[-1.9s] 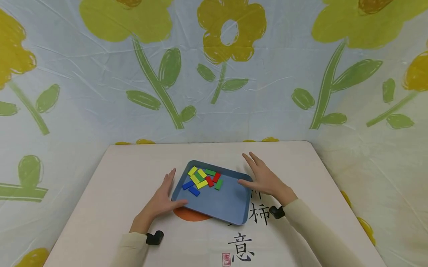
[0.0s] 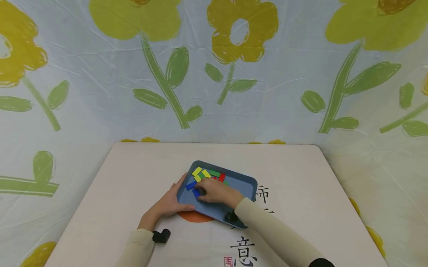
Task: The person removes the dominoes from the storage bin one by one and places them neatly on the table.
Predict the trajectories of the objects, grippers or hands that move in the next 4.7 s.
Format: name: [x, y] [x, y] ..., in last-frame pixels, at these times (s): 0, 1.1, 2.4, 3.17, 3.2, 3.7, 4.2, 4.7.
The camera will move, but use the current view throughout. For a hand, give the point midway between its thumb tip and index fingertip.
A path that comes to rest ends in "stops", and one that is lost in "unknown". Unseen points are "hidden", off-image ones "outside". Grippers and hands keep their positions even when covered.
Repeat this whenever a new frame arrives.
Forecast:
blue domino: [197, 193] [199, 192] [252, 165] [258, 172] stops
right hand: [196, 195] [198, 194] [252, 167] [258, 173] [258, 173] [258, 173] [259, 169] [253, 162]

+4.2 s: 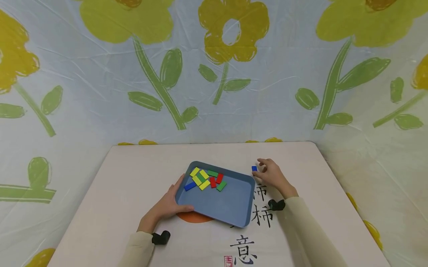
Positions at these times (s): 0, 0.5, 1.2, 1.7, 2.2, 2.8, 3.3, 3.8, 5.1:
red domino: [213, 182] [213, 182] [213, 182] [213, 182] [213, 182] [211, 182] [212, 184] [213, 181] [245, 162]
right hand: [256, 167] [250, 161] [230, 165] [218, 172] [212, 180] [209, 185] [209, 187] [212, 183] [245, 166]

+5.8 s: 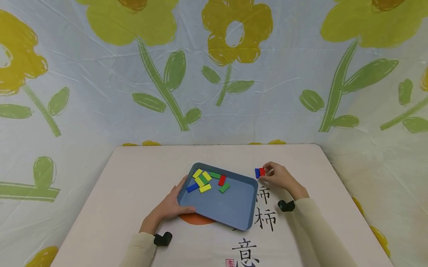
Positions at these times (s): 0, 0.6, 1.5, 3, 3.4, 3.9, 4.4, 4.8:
right hand: [262, 175] [264, 176] [263, 172] [222, 192] [217, 194] stops

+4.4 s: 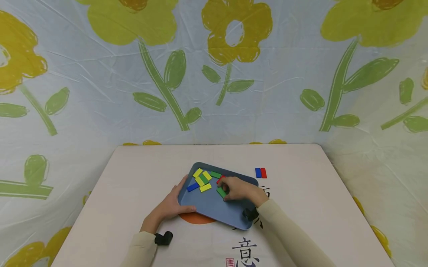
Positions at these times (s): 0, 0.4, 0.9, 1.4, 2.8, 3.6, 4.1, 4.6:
green domino: [221, 193] [221, 193] [223, 187] [230, 177] [267, 171] stops
right hand: [220, 194] [220, 195] [222, 189] [230, 179] [268, 173] [271, 175] stops

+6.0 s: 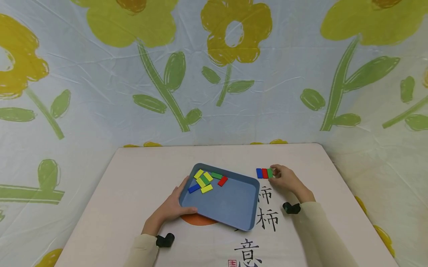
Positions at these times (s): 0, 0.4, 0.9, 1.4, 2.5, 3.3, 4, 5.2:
red domino: [223, 181] [223, 181] [223, 181] [222, 181] [218, 187] [224, 183] [236, 177] [263, 168]
right hand: [272, 174] [268, 165] [237, 168] [223, 180] [219, 190] [224, 187] [236, 180] [264, 171]

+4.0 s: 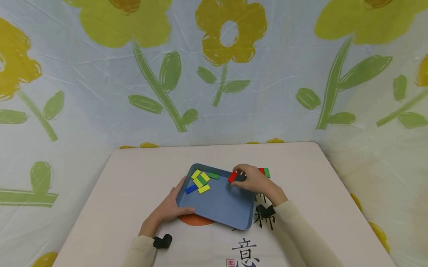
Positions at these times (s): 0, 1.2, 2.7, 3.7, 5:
red domino: [233, 177] [260, 168] [272, 173] [272, 173] hidden
right hand: [233, 179] [261, 170] [276, 173] [273, 173] [258, 163]

